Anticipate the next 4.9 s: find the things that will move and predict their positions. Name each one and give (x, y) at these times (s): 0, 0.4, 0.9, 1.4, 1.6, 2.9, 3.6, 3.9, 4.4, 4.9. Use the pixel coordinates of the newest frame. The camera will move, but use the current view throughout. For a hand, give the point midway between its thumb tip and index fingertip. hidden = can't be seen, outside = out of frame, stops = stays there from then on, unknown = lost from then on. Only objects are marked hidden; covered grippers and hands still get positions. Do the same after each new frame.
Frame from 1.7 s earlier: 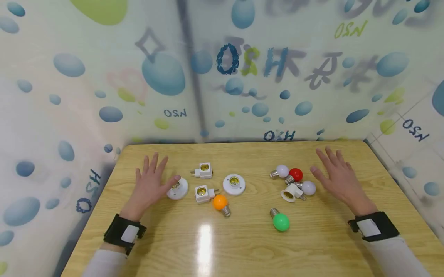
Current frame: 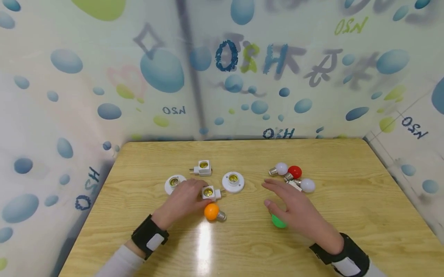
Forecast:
orange light bulb: (212, 212) (212, 212) (213, 203) (214, 201) (216, 200) (246, 181) (241, 179) (241, 181) (241, 181) (245, 182)
white square plug-in bulb socket: (210, 194) (204, 190) (193, 190) (194, 192) (196, 191) (230, 192) (231, 191) stops
left hand: (207, 195) (201, 192) (189, 192) (189, 193) (191, 191) (228, 194) (231, 193) (231, 193) (233, 193) (235, 193)
right hand: (260, 194) (233, 211) (211, 203) (212, 200) (213, 201) (240, 183) (238, 186) (238, 188) (238, 189) (243, 192)

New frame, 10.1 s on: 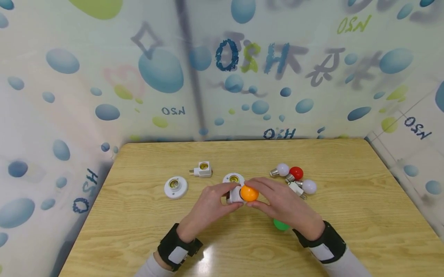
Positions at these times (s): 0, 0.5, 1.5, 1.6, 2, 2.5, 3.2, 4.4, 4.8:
orange light bulb: (249, 193) (249, 191) (249, 193) (249, 193) (249, 189) (249, 188) (246, 189) (262, 152) (268, 144)
white square plug-in bulb socket: (236, 195) (235, 194) (239, 201) (239, 201) (237, 195) (237, 194) (236, 195) (255, 159) (262, 153)
left hand: (238, 196) (237, 195) (239, 198) (239, 197) (239, 194) (239, 193) (239, 193) (220, 187) (219, 187)
right hand: (243, 197) (242, 194) (244, 195) (244, 194) (244, 192) (244, 190) (242, 192) (259, 153) (263, 145)

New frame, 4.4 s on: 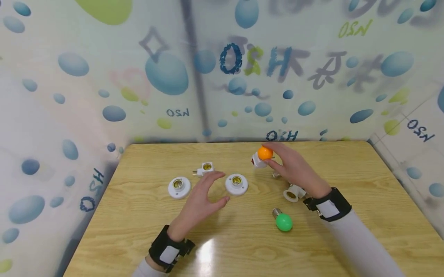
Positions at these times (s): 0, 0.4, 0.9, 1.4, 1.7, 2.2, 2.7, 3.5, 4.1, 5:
orange light bulb: (265, 153) (270, 146) stops
white square plug-in bulb socket: (258, 160) (265, 154) (265, 155) stops
white round bulb socket: (237, 184) (237, 184) (237, 184) (237, 184) (237, 184) (237, 184) (237, 184) (238, 184) (238, 187) (236, 202)
left hand: (224, 187) (223, 187) (221, 187) (220, 187) (220, 187) (223, 184) (229, 180) (235, 181) (233, 189) (232, 204)
right hand: (261, 154) (266, 146) (264, 146) (263, 147) (264, 147) (273, 159) (278, 178) (278, 200) (278, 201) (277, 209)

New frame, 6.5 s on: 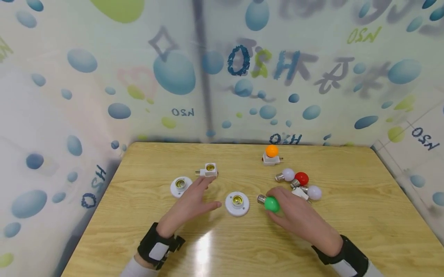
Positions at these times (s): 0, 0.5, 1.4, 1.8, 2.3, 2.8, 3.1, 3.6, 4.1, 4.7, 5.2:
white round bulb socket: (237, 203) (237, 203) (237, 203) (237, 203) (237, 203) (239, 204) (239, 202) (238, 193) stops
green light bulb: (271, 204) (247, 195) (241, 197) (240, 197) (241, 197) (243, 197) (246, 195) (254, 190) stops
left hand: (215, 190) (210, 188) (222, 199) (226, 199) (225, 200) (235, 204) (235, 202) (237, 194) stops
right hand: (263, 206) (239, 198) (233, 199) (232, 199) (232, 199) (234, 198) (238, 196) (248, 193) (252, 191) (250, 187) (252, 191)

